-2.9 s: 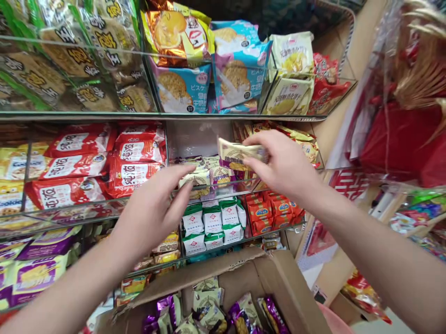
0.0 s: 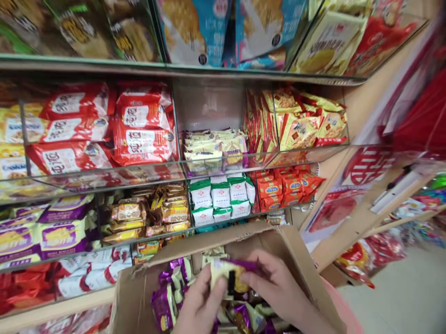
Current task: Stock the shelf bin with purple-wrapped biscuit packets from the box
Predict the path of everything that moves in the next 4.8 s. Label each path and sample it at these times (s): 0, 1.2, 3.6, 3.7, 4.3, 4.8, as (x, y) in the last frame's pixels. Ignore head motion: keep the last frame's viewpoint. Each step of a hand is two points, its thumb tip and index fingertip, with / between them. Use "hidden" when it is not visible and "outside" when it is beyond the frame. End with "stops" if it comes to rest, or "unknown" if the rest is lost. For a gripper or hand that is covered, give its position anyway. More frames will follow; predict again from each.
purple and cream biscuit packet: (231, 276) (236, 147) (231, 155) (230, 153) (237, 156) (237, 156)
left hand: (226, 284)/(230, 269) (202, 157)/(215, 144) (201, 155)/(209, 156) (205, 154)/(213, 151) unknown
right hand: (244, 272)/(246, 277) (244, 142)/(244, 125) (233, 163)/(238, 136) (233, 156)/(240, 138) (244, 295)/(239, 258) (241, 307)/(243, 302)

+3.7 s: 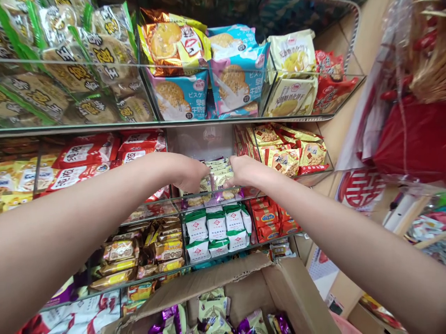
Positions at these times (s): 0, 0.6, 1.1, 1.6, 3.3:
purple and cream biscuit packet: hidden hidden (220, 327) (219, 326) (222, 177)
right hand: (226, 186)/(232, 168) outside/(241, 299) outside (235, 331)/outside unknown

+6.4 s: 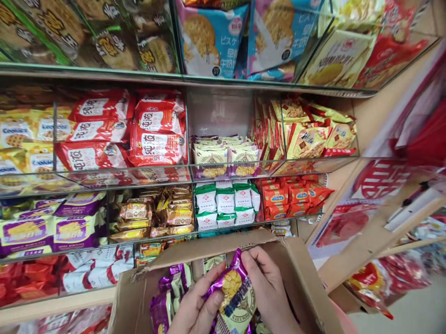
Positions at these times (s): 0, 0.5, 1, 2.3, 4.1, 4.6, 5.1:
purple and cream biscuit packet: (234, 295) (228, 276) (207, 151) (211, 156) (210, 157) (210, 157) hidden
purple and cream biscuit packet: hidden hidden hidden hidden (229, 263) (243, 253) (247, 149)
right hand: (245, 256)/(248, 274) (240, 280)/(235, 260) (222, 149)/(212, 138) (228, 153)/(225, 143) (249, 260)/(255, 274) (250, 263)/(247, 243) (261, 146)/(248, 146)

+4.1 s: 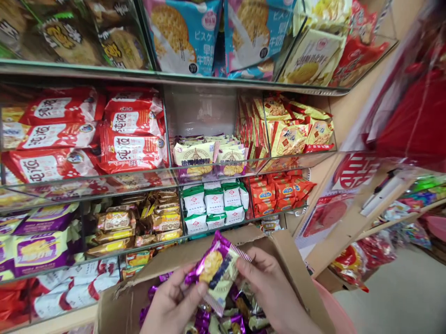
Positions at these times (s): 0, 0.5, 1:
purple and cream biscuit packet: (218, 269) (231, 258) (232, 150)
left hand: (210, 288)/(206, 271) (211, 274)/(205, 263) (220, 148)/(213, 129)
right hand: (238, 263)/(244, 277) (238, 268)/(235, 246) (244, 148)/(232, 148)

